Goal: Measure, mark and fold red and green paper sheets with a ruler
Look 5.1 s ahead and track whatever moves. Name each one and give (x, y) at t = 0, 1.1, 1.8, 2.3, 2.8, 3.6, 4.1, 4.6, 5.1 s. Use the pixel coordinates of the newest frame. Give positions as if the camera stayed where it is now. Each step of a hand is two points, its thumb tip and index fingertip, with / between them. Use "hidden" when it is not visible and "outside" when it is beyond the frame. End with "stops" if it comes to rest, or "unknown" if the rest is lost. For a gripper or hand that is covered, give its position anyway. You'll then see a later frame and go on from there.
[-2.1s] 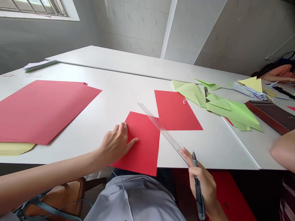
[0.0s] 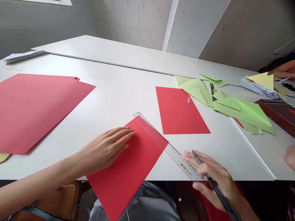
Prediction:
small red paper sheet: (130, 160) (135, 143) stops
small red paper sheet: (180, 110) (180, 110) (180, 110) (177, 108) (178, 100) (178, 96) stops
clear plastic ruler: (167, 147) (161, 146) (161, 147) (164, 147) stops
black and gray pen: (216, 187) (174, 151) (175, 152) (179, 149) (183, 130) (172, 145) stops
left hand: (124, 145)/(137, 135) (130, 137)/(140, 122) (130, 138)/(139, 123) (130, 139)/(144, 128) (132, 142)/(145, 128) stops
right hand: (188, 177)/(198, 182) (167, 158)/(159, 147) (169, 156)/(160, 144) (172, 148)/(171, 148) (173, 130)/(175, 129) (160, 144)/(163, 140) stops

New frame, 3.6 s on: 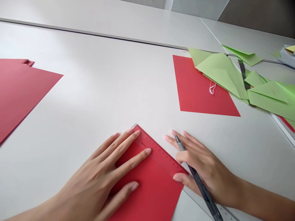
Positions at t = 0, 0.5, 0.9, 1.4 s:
black and gray pen: (198, 181) (195, 175) stops

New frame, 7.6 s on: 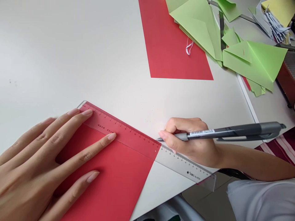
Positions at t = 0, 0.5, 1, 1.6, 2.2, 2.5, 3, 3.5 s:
small red paper sheet: (81, 187) (81, 187) (81, 187) (81, 187) outside (81, 220) (75, 190) (69, 188)
clear plastic ruler: (147, 146) (147, 146) (147, 146) (155, 149) (188, 119) (197, 124) (158, 139) (151, 137)
black and gray pen: (221, 133) (221, 133) (227, 152) (201, 177) (243, 198) (246, 214) (217, 195) (205, 175)
right hand: (161, 137)/(182, 146) (161, 135)/(179, 147) (181, 136)/(158, 139) (180, 187)/(192, 188) (223, 176)/(232, 191) (231, 190)/(232, 199) (213, 170)/(196, 177) (194, 163)/(183, 168)

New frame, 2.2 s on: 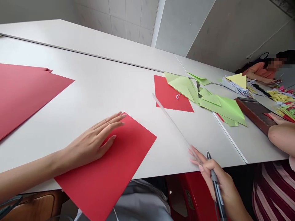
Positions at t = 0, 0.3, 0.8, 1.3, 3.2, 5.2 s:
small red paper sheet: (110, 161) (117, 159) (119, 143) (116, 144) (114, 139) (114, 139)
clear plastic ruler: (178, 130) (180, 129) (158, 138) (155, 140) (154, 144) (149, 145)
black and gray pen: (216, 185) (213, 190) (196, 180) (187, 164) (179, 154) (180, 157)
left hand: (113, 137)/(126, 124) (122, 147)/(131, 128) (123, 141)/(135, 139) (117, 138)/(126, 141) (119, 137)/(128, 121) unknown
right hand: (201, 169)/(208, 181) (202, 171)/(204, 181) (192, 160)/(181, 166) (181, 158)/(173, 159) (175, 154)/(171, 156) (174, 149)/(168, 149)

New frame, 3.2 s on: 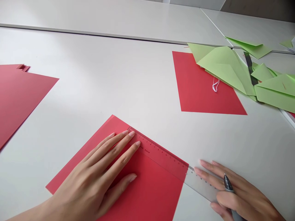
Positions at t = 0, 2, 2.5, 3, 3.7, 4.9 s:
clear plastic ruler: (180, 169) (169, 161) (170, 161) (176, 163) (188, 169) (188, 169)
black and gray pen: (235, 209) outside outside outside (283, 195) (166, 118)
right hand: (221, 199)/(218, 210) (219, 192)/(213, 197) (217, 194)/(216, 201) (220, 194)/(215, 203) (251, 182)/(211, 160) (133, 127)/(141, 134)

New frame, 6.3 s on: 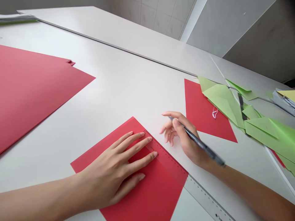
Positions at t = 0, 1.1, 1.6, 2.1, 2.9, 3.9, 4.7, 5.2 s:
small red paper sheet: (131, 177) (134, 175) (137, 171) (162, 157) (166, 151) (159, 142) stops
clear plastic ruler: (185, 180) (195, 176) (219, 149) (222, 159) (220, 154) (164, 207) (168, 194) (168, 194)
black and gray pen: (197, 141) outside outside outside outside outside (234, 143) (215, 125)
left hand: (138, 173)/(158, 156) (125, 170)/(134, 148) (148, 182)/(142, 148) (163, 165)/(160, 149) (147, 171)/(148, 153) (143, 160)/(139, 133) (138, 149)/(137, 125) unknown
right hand: (172, 120)/(162, 120) outside (247, 214)/(239, 215) (238, 210)/(229, 200) (235, 216)/outside outside/(188, 220) (227, 131)/(217, 126) (213, 112)/(204, 110)

